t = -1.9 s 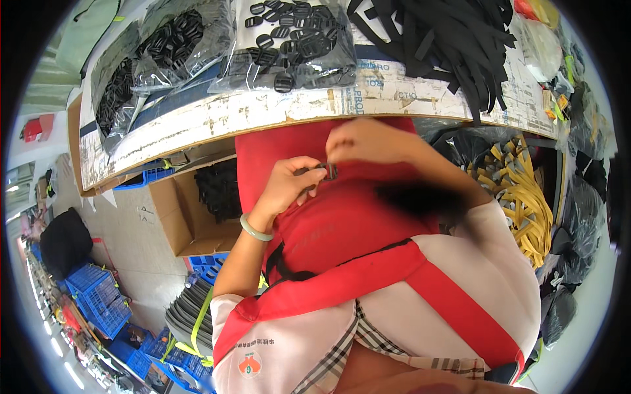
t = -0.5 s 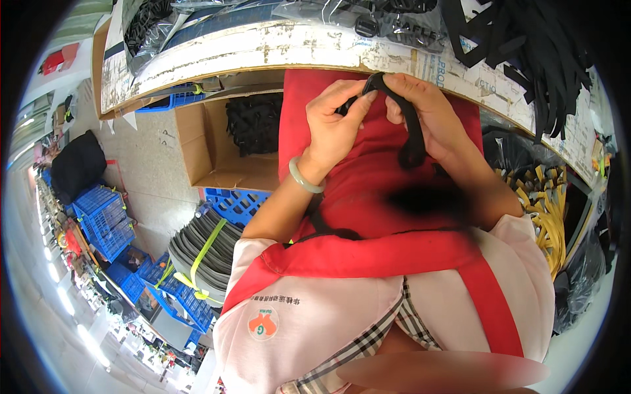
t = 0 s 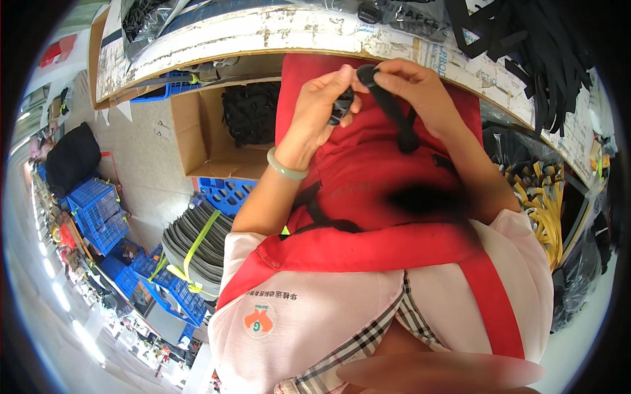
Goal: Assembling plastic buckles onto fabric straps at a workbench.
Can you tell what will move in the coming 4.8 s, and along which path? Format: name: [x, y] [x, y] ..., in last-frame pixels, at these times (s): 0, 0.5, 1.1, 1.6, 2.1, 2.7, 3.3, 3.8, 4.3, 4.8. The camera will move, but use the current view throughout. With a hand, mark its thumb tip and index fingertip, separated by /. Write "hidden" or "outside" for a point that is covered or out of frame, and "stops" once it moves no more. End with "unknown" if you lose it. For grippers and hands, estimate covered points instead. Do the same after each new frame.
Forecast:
black fabric strap: [392, 106] [376, 93] [280, 133] hidden hidden hidden hidden hidden hidden hidden
black fabric strap: hidden hidden hidden hidden hidden [457, 25] [399, 115] [399, 106] [387, 112] [370, 99]
black plastic buckle: [365, 75] [368, 76] [246, 139] hidden hidden hidden hidden hidden hidden hidden
black plastic buckle: hidden hidden hidden [325, 121] [338, 90] [353, 74] [364, 75] [364, 75] [361, 79] [359, 80]
handful of black plastic buckles: [340, 106] [346, 99] [333, 117] [323, 132] [332, 122] [340, 111] [341, 99] [339, 102] [338, 112] [335, 104]
left hand: [355, 75]/[363, 74] [363, 77]/[366, 71] [239, 135]/[244, 128] [310, 89]/[338, 91] [341, 89]/[347, 90] [347, 79]/[357, 88] [365, 91]/[371, 83] [359, 89]/[362, 75] [347, 82]/[359, 81] [352, 85]/[355, 78]
right hand: [381, 75]/[375, 72] [382, 87]/[385, 79] [364, 79]/[360, 84] [328, 119]/[329, 121] [356, 91]/[352, 97] [451, 9]/[455, 14] [384, 83]/[371, 98] [383, 71]/[375, 87] [381, 78]/[370, 76] [379, 93]/[374, 83]

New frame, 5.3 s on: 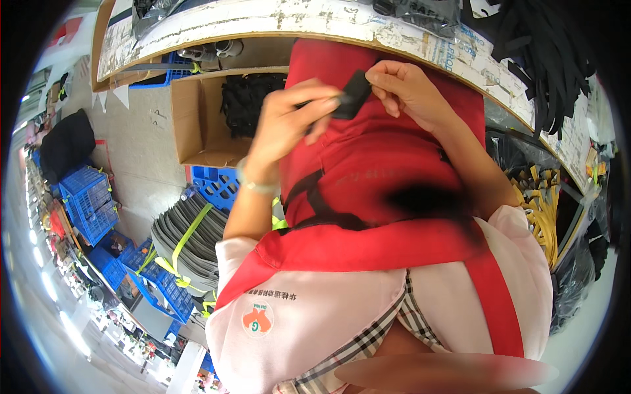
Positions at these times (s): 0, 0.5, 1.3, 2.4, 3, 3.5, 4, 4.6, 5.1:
black fabric strap: hidden hidden [464, 12] [407, 89] [402, 66] [375, 47] [353, 75] hidden hidden
black plastic buckle: hidden hidden [368, 23] [373, 58] [376, 72] [375, 69] [327, 116] hidden hidden
black plastic buckle: hidden hidden hidden hidden hidden hidden hidden [341, 100] [350, 72]
handful of black plastic buckles: hidden hidden [345, 52] [348, 82] [350, 91] [339, 80] [334, 95] [329, 113] [340, 95]
left hand: [328, 105]/[336, 99] [336, 43]/[328, 32] [357, 20]/[363, 29] [369, 70]/[373, 56] [364, 66]/[372, 69] [369, 72]/[371, 66] [313, 109]/[321, 103] [328, 73]/[356, 74] [348, 69]/[349, 65]
right hand: [373, 78]/[370, 88] [364, 105]/[365, 108] [461, 2]/[463, 6] [396, 62]/[387, 70] [391, 78]/[392, 72] [381, 84]/[390, 97] [364, 81]/[361, 89] [352, 100]/[353, 105] [394, 84]/[394, 85]

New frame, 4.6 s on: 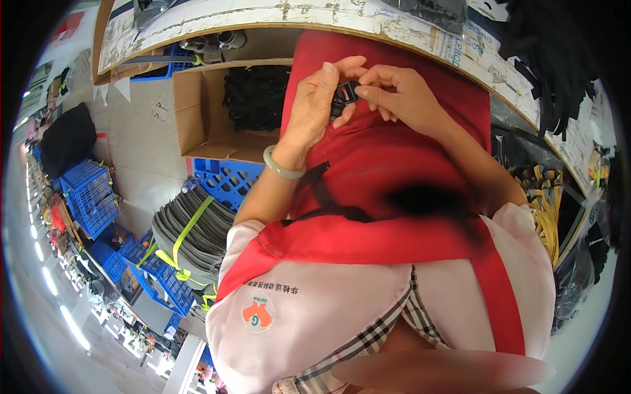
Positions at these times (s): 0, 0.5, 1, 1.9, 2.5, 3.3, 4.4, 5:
black fabric strap: hidden hidden hidden [431, 103] [420, 100] [399, 88] hidden hidden
black fabric strap: hidden hidden hidden [506, 50] [506, 50] [506, 50] [498, 62] [411, 118]
black plastic buckle: [349, 92] [358, 63] [382, 75] [399, 71] [399, 67] [393, 72] hidden hidden
black plastic buckle: hidden hidden hidden hidden hidden hidden [308, 84] [374, 80]
handful of black plastic buckles: [336, 104] [347, 86] hidden hidden hidden hidden hidden hidden
left hand: [336, 63]/[365, 65] [357, 60]/[357, 57] [380, 81]/[385, 78] [396, 78]/[399, 81] [391, 78]/[396, 68] [390, 75]/[393, 71] [311, 83]/[315, 72] [375, 87]/[376, 79]
right hand: [360, 92]/[361, 97] [403, 77]/[403, 78] [479, 57]/[476, 47] [432, 95]/[427, 85] [417, 68]/[406, 74] [407, 85]/[408, 77] [485, 90]/[485, 79] [386, 86]/[384, 95]

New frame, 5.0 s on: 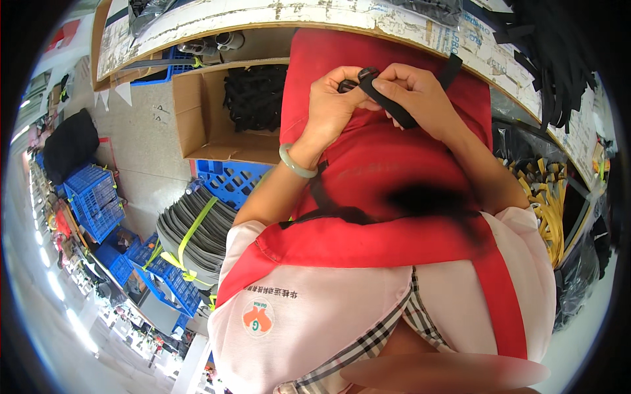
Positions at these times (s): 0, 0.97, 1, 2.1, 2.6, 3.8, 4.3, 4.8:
black fabric strap: [402, 115] [399, 107] [395, 103] [332, 109] hidden hidden hidden hidden
black fabric strap: hidden hidden hidden hidden [506, 47] [402, 101] [399, 111] [408, 104]
black plastic buckle: [368, 77] [374, 77] [375, 81] [287, 119] hidden hidden hidden hidden
black plastic buckle: [346, 87] [351, 104] [354, 103] hidden hidden [350, 67] [361, 76] [366, 72]
left hand: [369, 84]/[370, 76] [366, 77]/[373, 84] [367, 76]/[374, 83] [273, 114]/[283, 108] [255, 113]/[254, 92] [362, 73]/[363, 64] [363, 80]/[370, 66] [368, 83]/[366, 75]
right hand: [379, 82]/[378, 92] [385, 75]/[378, 67] [386, 75]/[380, 67] [405, 64]/[403, 68] [479, 63]/[483, 51] [395, 80]/[391, 85] [387, 87]/[386, 94] [388, 73]/[384, 81]

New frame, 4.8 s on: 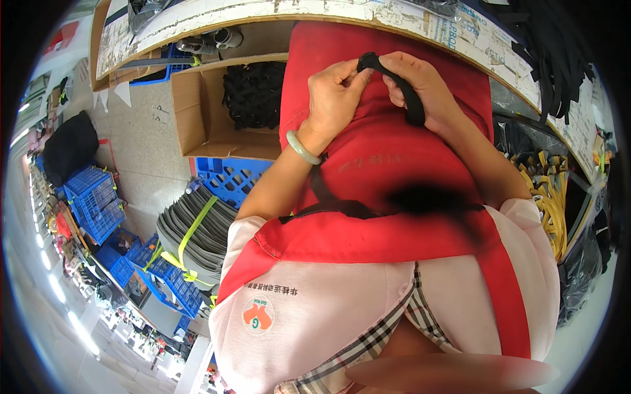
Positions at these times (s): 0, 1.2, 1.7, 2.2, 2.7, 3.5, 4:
black fabric strap: [408, 93] [377, 67] [218, 93] hidden hidden hidden hidden
black plastic buckle: [366, 62] [376, 62] [211, 122] hidden hidden hidden hidden
handful of black plastic buckles: hidden hidden hidden hidden outside [410, 13] [380, 61]
left hand: [368, 73]/[365, 65] [369, 66]/[371, 59] [208, 117]/[205, 104] outside outside [432, 26]/[431, 5] [397, 42]/[404, 39]
right hand: [387, 62]/[383, 70] [387, 62]/[388, 62] [397, 49]/[391, 54] [375, 91]/[375, 94] [384, 84]/[384, 87] [437, 24]/[430, 23] [427, 44]/[420, 53]

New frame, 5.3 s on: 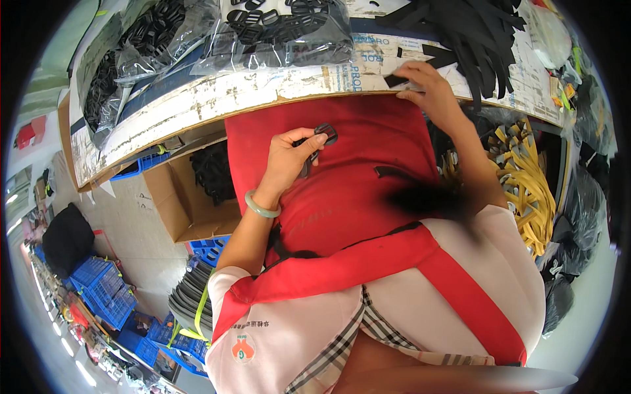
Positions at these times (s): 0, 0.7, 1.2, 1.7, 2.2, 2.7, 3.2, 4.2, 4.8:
black fabric strap: [432, 64] [359, 142] [354, 141] [326, 123] [325, 131] [292, 139] hidden hidden hidden
black plastic buckle: [325, 134] [324, 121] [322, 117] [314, 112] [319, 120] [301, 162] hidden hidden hidden
handful of black plastic buckles: [307, 156] [304, 138] [305, 144] [303, 151] [305, 155] [276, 189] [253, 197] [282, 174] [291, 161]
left hand: [323, 136]/[325, 138] [321, 131]/[317, 125] [319, 134]/[316, 125] [309, 117]/[317, 116] [317, 127]/[317, 120] [287, 165]/[291, 156] [240, 167]/[245, 154] [281, 144]/[295, 135] [286, 136]/[297, 138]
right hand: [403, 91]/[400, 72] [331, 116]/[333, 125] [328, 110]/[321, 112] [334, 119]/[327, 111] [328, 123]/[328, 112] [309, 124]/[315, 135] [262, 172]/[268, 175] [310, 131]/[313, 135] [431, 48]/[433, 40]

